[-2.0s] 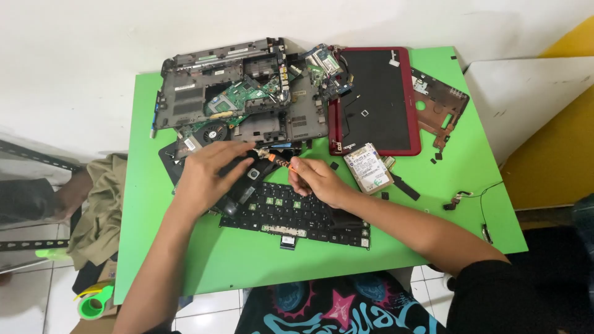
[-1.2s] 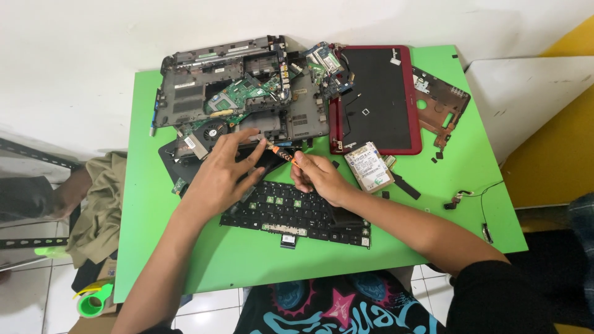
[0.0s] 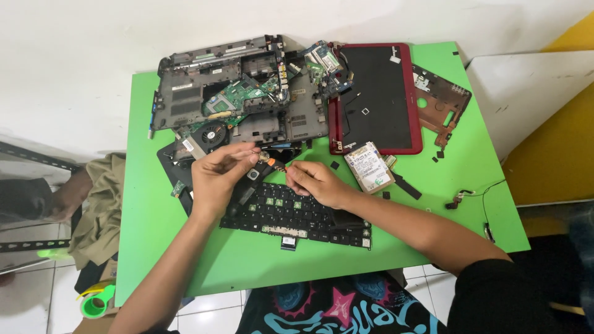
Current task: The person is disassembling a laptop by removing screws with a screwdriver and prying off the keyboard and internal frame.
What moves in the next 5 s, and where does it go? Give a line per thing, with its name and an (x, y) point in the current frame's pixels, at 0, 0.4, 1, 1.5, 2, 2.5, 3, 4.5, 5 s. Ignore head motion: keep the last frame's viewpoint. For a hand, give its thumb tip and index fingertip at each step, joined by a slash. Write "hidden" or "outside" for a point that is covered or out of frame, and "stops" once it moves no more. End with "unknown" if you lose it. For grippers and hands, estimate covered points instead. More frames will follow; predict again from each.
orange and black screwdriver: (278, 165) (279, 164) (278, 164) (279, 164) (280, 167) (282, 166) (282, 163) (299, 144) (317, 126)
left hand: (259, 158)/(252, 142) (258, 158)/(252, 143) (257, 156)/(250, 146) (258, 156)/(253, 144) (261, 162)/(258, 152) (262, 158)/(261, 153) (265, 159)/(265, 151) (260, 163)/(261, 161) (259, 188)/(262, 153)
right hand: (290, 166)/(291, 187) (291, 166)/(292, 186) (290, 166)/(290, 186) (292, 166)/(292, 188) (293, 165)/(288, 190) (294, 164)/(289, 191) (293, 163)/(288, 190) (310, 144)/(300, 169) (329, 132)/(318, 154)

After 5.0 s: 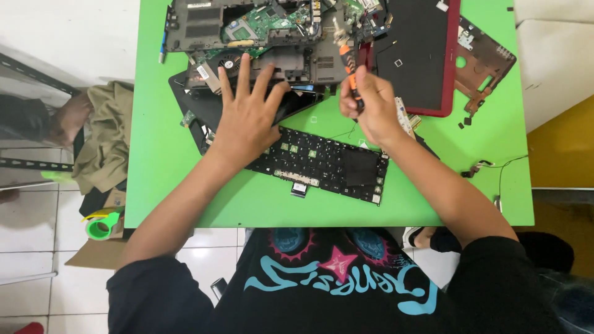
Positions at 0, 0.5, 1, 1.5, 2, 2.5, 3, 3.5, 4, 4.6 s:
orange and black screwdriver: (349, 63) (388, 45) (362, 75) (390, 56) (385, 53) (360, 67) (354, 98) (288, 117) (233, 132) (235, 120)
dark laptop base shell with silver strip: (241, 15) (240, 13) (231, 11) (239, 13) (242, 10) (232, 6) hidden hidden hidden hidden
grey laptop bottom case with vents: (320, 56) (326, 34) (324, 25) (332, 45) (327, 49) (320, 41) (303, 10) (297, 10) stops
black laptop palm rest panel: (209, 111) (209, 111) (209, 111) (209, 111) (209, 111) (247, 90) (255, 44) (246, 45) (235, 45) (239, 40)
cooling fan with heatsink: (227, 64) (221, 49) (216, 36) (231, 59) (231, 61) (223, 51) hidden hidden hidden hidden
green motherboard: (258, 23) (256, 15) (244, 15) (260, 19) (261, 20) (254, 14) hidden hidden hidden hidden
left hand: (273, 128)/(282, 89) (269, 89)/(275, 73) (266, 76)/(270, 62) (287, 92)/(301, 84) (224, 152)/(222, 60) (217, 143)/(212, 107) (232, 91)/(217, 70) (228, 98)/(223, 74) (225, 100)/(223, 76) (229, 89)/(215, 62)
right hand: (361, 71)/(344, 96) (399, 56)/(372, 81) (366, 80)/(373, 103) (396, 60)/(405, 87) (392, 68)/(385, 85) (371, 79)/(366, 96) (364, 106)/(367, 125) (249, 109)/(254, 105) (241, 136)/(255, 130) (227, 105)/(236, 103)

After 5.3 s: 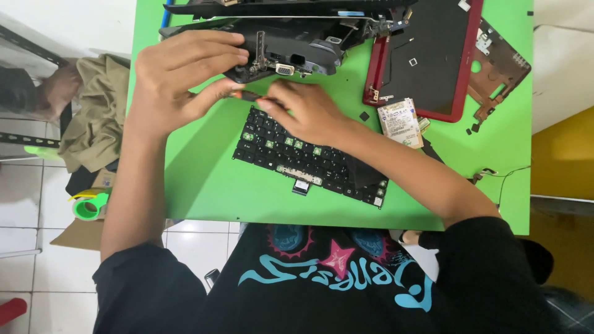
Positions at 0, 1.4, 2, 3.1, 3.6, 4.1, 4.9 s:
orange and black screwdriver: (249, 96) (315, 139) (327, 128) (324, 136) (344, 100) (333, 107) (334, 117)
dark laptop base shell with silver strip: hidden outside outside (324, 8) (318, 3) stops
grey laptop bottom case with vents: (325, 3) (374, 8) (404, 53) stops
black laptop palm rest panel: (278, 45) (317, 67) (348, 130) stops
cooling fan with heatsink: hidden outside (300, 41) stops
green motherboard: hidden outside (320, 17) stops
left hand: (244, 82)/(241, 63) (237, 114)/(227, 124) (252, 94)/(253, 100) (321, 62)/(319, 64) (311, 87)/(313, 86) (324, 97)/(329, 93) (328, 107)/(343, 93)
right hand: (262, 103)/(273, 106) (329, 144)/(331, 146) (343, 130)/(339, 146) (339, 134)/(337, 151) (359, 110)/(346, 124) (346, 113)/(335, 132) (347, 112)/(353, 137)

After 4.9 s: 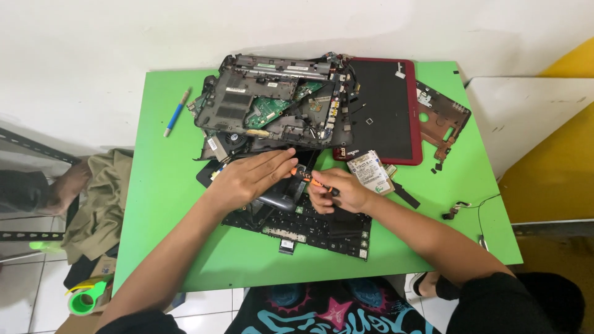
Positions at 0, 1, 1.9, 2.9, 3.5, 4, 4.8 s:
orange and black screwdriver: (306, 178) (302, 172) (300, 173) (306, 164) (300, 171) stops
left hand: (290, 172)/(300, 160) (290, 171)/(298, 162) (288, 174)/(289, 154) (274, 157)/(271, 139) (294, 176)/(299, 173) (289, 170)/(294, 170) (289, 170)/(299, 166)
right hand: (316, 173)/(326, 193) (306, 180)/(303, 195) (307, 181)/(295, 190) (314, 171)/(302, 180) (308, 178)/(304, 195) (309, 180)/(308, 202) (311, 177)/(318, 200)

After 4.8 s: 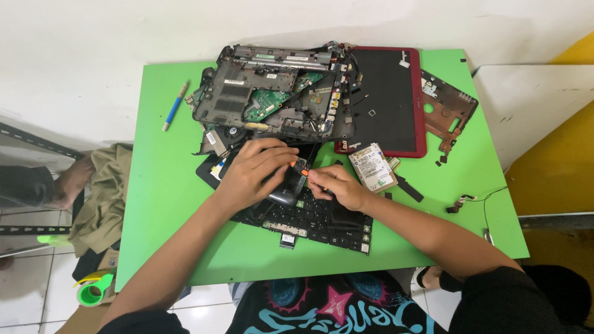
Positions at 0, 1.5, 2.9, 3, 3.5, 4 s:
left hand: (287, 163)/(296, 160) (284, 164)/(295, 146) (280, 156)/(288, 145) (282, 158)/(287, 146) (282, 161)/(285, 143) (286, 166)/(287, 149)
right hand: (310, 171)/(318, 194) (303, 173)/(308, 190) (310, 170)/(301, 171) (309, 172)/(302, 169) (309, 171)/(301, 167) (307, 176)/(301, 162)

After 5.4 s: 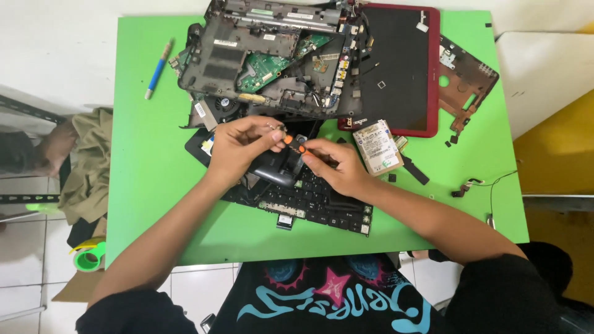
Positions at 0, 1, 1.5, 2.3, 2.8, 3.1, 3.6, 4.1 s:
left hand: (282, 136)/(282, 125) (282, 141)/(285, 122) (282, 149)/(281, 129) (285, 152)/(290, 132) (281, 147)/(281, 122) (281, 146)/(277, 127) (286, 148)/(281, 136) (284, 143)/(277, 122)

